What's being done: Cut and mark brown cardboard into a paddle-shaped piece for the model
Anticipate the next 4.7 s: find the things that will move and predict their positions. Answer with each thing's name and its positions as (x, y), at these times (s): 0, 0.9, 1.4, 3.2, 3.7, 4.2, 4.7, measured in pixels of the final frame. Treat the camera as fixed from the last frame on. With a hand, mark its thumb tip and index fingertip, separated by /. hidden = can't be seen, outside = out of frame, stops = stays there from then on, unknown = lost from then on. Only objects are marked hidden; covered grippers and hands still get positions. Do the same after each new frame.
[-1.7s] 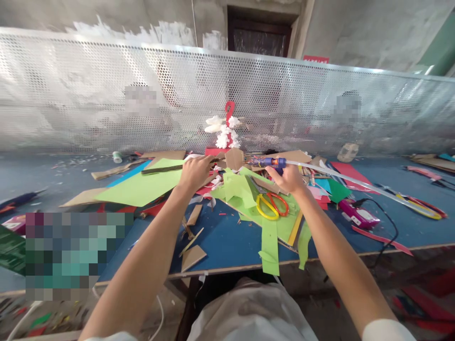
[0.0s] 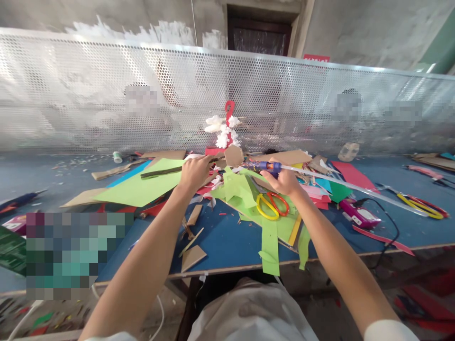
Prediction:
right hand: (260, 171)/(270, 172) (265, 163)/(266, 162) (287, 153)/(269, 147) (255, 170)/(267, 173) (257, 169)/(264, 171) (256, 168)/(266, 171) (261, 163)/(267, 164)

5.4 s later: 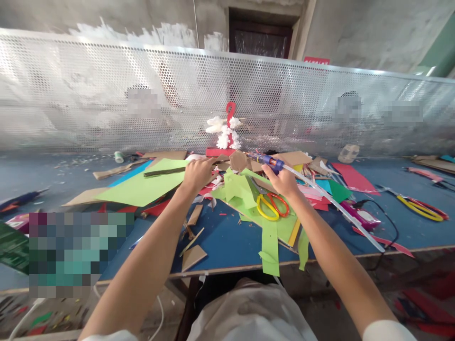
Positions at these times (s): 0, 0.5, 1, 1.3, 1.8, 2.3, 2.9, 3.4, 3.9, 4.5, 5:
blue hot glue gun: (272, 164) (268, 164) (264, 167) (271, 163) (271, 165) (270, 164) (264, 169) (273, 162) (271, 164) (268, 167) (264, 169)

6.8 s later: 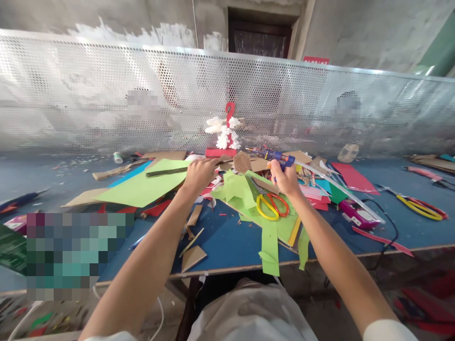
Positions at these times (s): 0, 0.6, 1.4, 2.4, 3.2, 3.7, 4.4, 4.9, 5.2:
blue hot glue gun: hidden (270, 165) (265, 178) (265, 184) stops
small green paper hexagon: hidden hidden hidden hidden (236, 172) (242, 156) (240, 161) stops

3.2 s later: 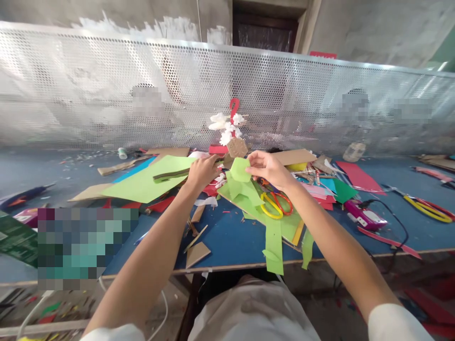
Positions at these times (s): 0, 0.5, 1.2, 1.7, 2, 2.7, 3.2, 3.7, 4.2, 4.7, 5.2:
small green paper hexagon: (240, 170) (247, 153) (244, 159) (244, 159) (244, 159) (245, 165) (245, 166) (244, 164) (244, 165) (243, 164) (242, 161)
right hand: (242, 171)/(248, 164) (248, 153)/(256, 151) (249, 157)/(255, 152) (244, 159)/(255, 154) (244, 158)/(252, 153) (242, 162)/(250, 161) (244, 164)/(249, 161) (240, 169)/(249, 160) (240, 159)/(250, 161) (247, 166)/(246, 156) (250, 165)/(247, 153)

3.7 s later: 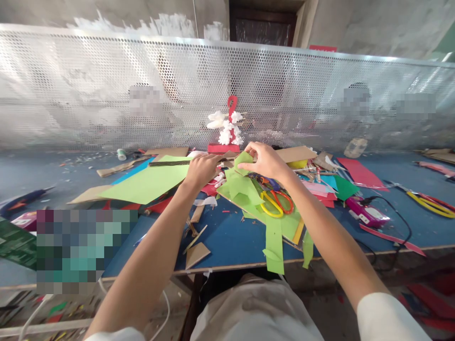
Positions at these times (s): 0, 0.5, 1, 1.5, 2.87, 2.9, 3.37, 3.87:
green hook-shaped cardboard model with brown base: (203, 162) (202, 161) (202, 161) (202, 162) (212, 157) (213, 157) (221, 158) (253, 131)
small green paper hexagon: (243, 163) (243, 164) (241, 162) (241, 160) hidden hidden hidden (225, 190)
left hand: (217, 168)/(224, 157) (218, 168)/(224, 157) (215, 165)/(223, 157) (218, 167)/(224, 157) (215, 162)/(227, 153) (216, 162)/(228, 153) (225, 162)/(234, 151) (224, 163)/(225, 159)
right hand: (239, 167)/(248, 158) (239, 158)/(248, 159) (245, 164)/(245, 154) (249, 164)/(246, 151) (256, 160)/(257, 159) (256, 161)/(256, 159) (251, 164)/(255, 164) (273, 148)/(279, 154)

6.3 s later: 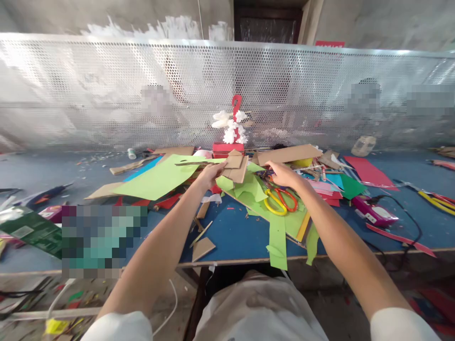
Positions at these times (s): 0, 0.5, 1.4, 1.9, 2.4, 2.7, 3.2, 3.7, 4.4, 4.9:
green hook-shaped cardboard model with brown base: (220, 165) (223, 168) (226, 169) (226, 169) (226, 168) (227, 170) (226, 169) (226, 167) (198, 147) (194, 143)
rectangular brown cardboard sheet: (288, 154) (288, 154) (288, 154) (290, 154) (291, 145) (286, 115) (292, 126) (285, 135) (258, 173) (251, 174)
left hand: (230, 160)/(228, 164) (236, 167)/(230, 169) (237, 170)/(234, 171) (233, 170)/(230, 175) (227, 165)/(223, 171) (227, 163)/(223, 169) (232, 164)/(228, 161) (234, 162)/(230, 164) (228, 148)/(227, 148) (225, 142)/(227, 146)
right hand: (271, 176)/(263, 168) (276, 179)/(267, 168) (284, 170)/(278, 162) (281, 165)/(274, 156) (291, 145)/(284, 142) (304, 105)/(301, 99) (307, 104)/(306, 98) unknown

